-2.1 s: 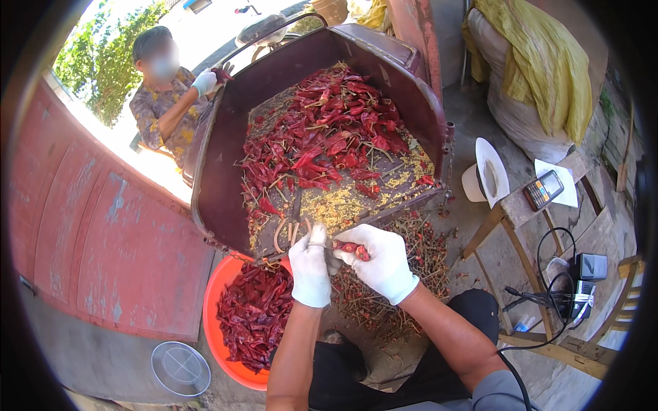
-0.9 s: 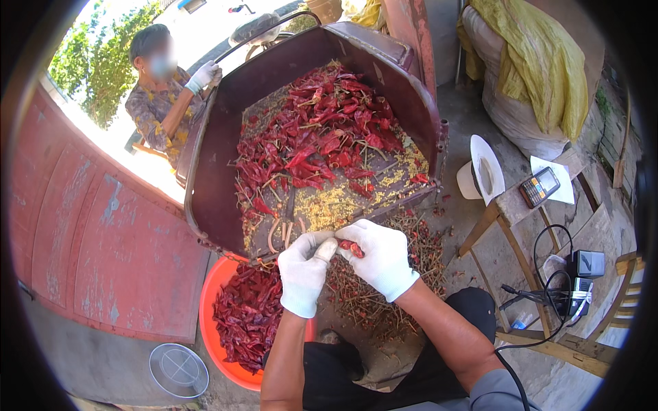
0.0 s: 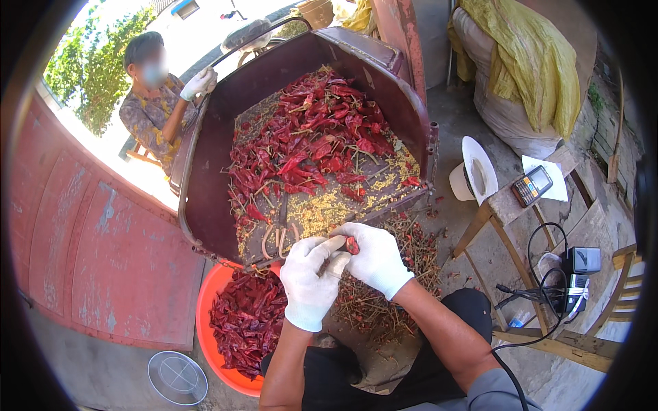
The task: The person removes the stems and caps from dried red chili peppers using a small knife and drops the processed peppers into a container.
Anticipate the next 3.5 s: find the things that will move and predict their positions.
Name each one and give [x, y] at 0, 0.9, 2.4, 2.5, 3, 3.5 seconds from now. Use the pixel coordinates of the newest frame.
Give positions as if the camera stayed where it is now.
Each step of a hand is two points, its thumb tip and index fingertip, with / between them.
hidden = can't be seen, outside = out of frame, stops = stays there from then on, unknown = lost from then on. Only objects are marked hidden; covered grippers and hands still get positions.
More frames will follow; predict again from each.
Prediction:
scissors with pinkish handles: [282, 224] [282, 224] [282, 224] [282, 224] [280, 231] [261, 244]
bunch of dried red chilies: [350, 246] [339, 242] [328, 236] [327, 239] [341, 237] [347, 230]
left hand: [339, 255]/[335, 240] [329, 253]/[322, 232] [251, 283]/[240, 272] [270, 260]/[260, 248] [288, 257]/[271, 244] [284, 250]/[271, 231]
right hand: [341, 252]/[338, 233] [330, 259]/[331, 234] [327, 242]/[319, 242] [326, 244]/[320, 243] [338, 243]/[337, 229] [347, 235]/[339, 224]

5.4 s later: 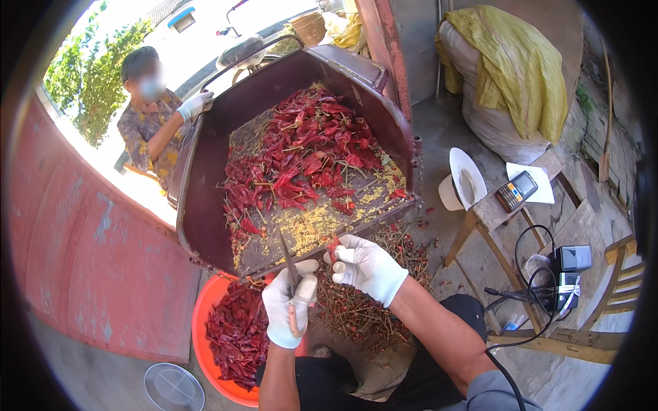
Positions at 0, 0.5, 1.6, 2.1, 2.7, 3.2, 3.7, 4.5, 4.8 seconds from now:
scissors with pinkish handles: [292, 275] [306, 266] [273, 233] stops
bunch of dried red chilies: [334, 249] [328, 255] [346, 242] [343, 244] [336, 253] [327, 252] [329, 259] [314, 261] [308, 265]
dried red chili pepper: hidden hidden [280, 203] [285, 220] [326, 249] hidden hidden hidden hidden
left hand: [310, 277]/[310, 267] [321, 264]/[315, 254] [282, 210]/[273, 203] [284, 221]/[279, 216] [322, 268]/[314, 255] [319, 264]/[310, 248] [322, 261]/[317, 247] [291, 247]/[304, 247] [287, 243]/[300, 246]
right hand: [336, 246]/[334, 242] [331, 257]/[329, 250] [330, 241]/[325, 245] [327, 244]/[323, 247] [319, 259]/[327, 240] [332, 258]/[327, 241] [331, 265]/[326, 249] [312, 271]/[313, 261] [309, 274]/[311, 266]

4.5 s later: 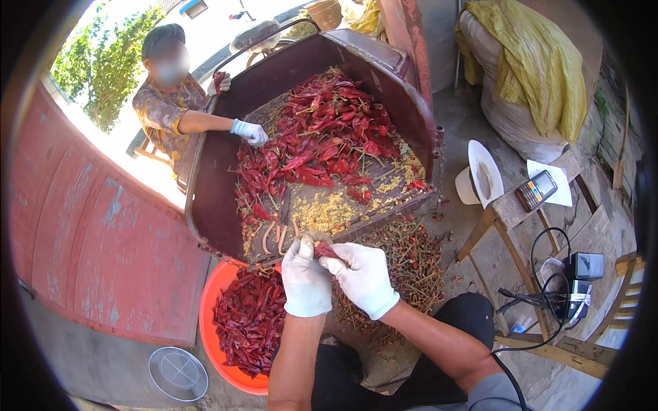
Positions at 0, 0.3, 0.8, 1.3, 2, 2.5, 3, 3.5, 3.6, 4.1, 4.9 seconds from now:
bunch of dried red chilies: [326, 252] [319, 256] [340, 259] [326, 278] [348, 253] [353, 238] [344, 249] [350, 239] [349, 240] [361, 231] [344, 255]
dried red chili pepper: [359, 195] [359, 195] [359, 195] [359, 195] [348, 215] [339, 231] hidden hidden hidden hidden hidden
dried red chili pepper: [357, 181] [357, 181] [357, 181] [357, 181] [357, 181] [357, 181] [357, 181] [349, 190] [348, 193] [337, 216] [334, 252]
left hand: [303, 236]/[316, 236] [299, 232]/[312, 236] [321, 240]/[323, 244] [326, 263]/[329, 253] [341, 204]/[333, 196] [332, 243]/[326, 232] [337, 209]/[336, 199] [352, 196]/[344, 194] [337, 202]/[331, 199] [333, 240]/[324, 226] [330, 252]/[324, 246]
right hand: [323, 262]/[325, 251] [320, 265]/[323, 256] [325, 263]/[325, 273] [321, 288]/[304, 277] [329, 257]/[329, 258] [340, 237]/[341, 226] [327, 248]/[324, 253] [335, 241]/[330, 246] [334, 242]/[329, 246] [342, 230]/[343, 224] [334, 262]/[335, 245]

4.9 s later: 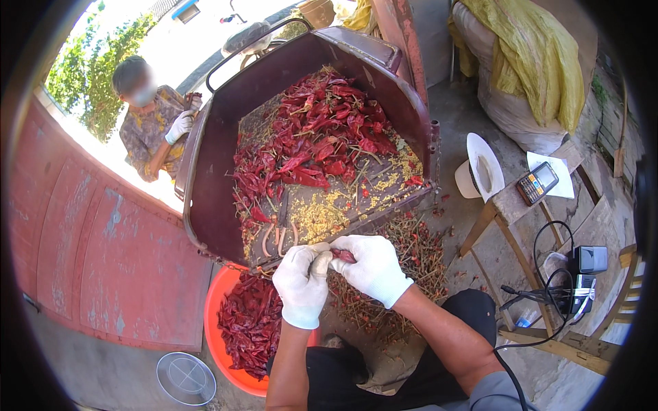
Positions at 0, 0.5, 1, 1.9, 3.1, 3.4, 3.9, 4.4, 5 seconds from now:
scissors with pinkish handles: [282, 223] [282, 223] [282, 223] [282, 223] [281, 236] [273, 228] [319, 261] [316, 273] [322, 275]
bunch of dried red chilies: [342, 256] [339, 251] [338, 251] [347, 245] [351, 238] [352, 236] [362, 228] [363, 225] [366, 243]
dried red chili pepper: [334, 167] [334, 167] [340, 168] [330, 236] hidden hidden hidden hidden hidden
left hand: [328, 254]/[322, 248] [302, 232]/[311, 240] [335, 178]/[328, 163] [324, 245]/[321, 239] [289, 257]/[273, 242] [286, 266]/[279, 233] [322, 276]/[313, 258] [316, 288]/[311, 267] [323, 289]/[318, 271]
right hand: [332, 263]/[333, 246] [322, 262]/[323, 250] [325, 259]/[325, 247] [330, 251]/[329, 226] [338, 244]/[333, 229] [341, 245]/[335, 228] [350, 234]/[344, 218] [358, 232]/[350, 214] [349, 243]/[347, 233]

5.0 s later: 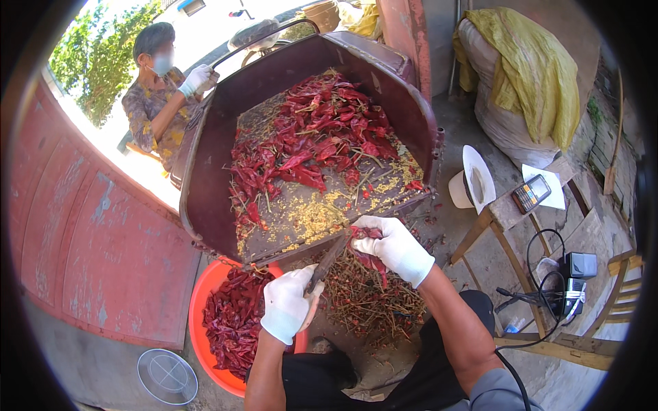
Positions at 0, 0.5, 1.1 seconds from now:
scissors with pinkish handles: [320, 273] [306, 257] [319, 263]
bunch of dried red chilies: [367, 242] [355, 243] [352, 258]
left hand: [321, 288]/[316, 269] [317, 270]/[306, 245] [317, 279]/[316, 249]
right hand: [351, 242]/[348, 232] [342, 239]/[338, 229] [336, 261]/[329, 249]

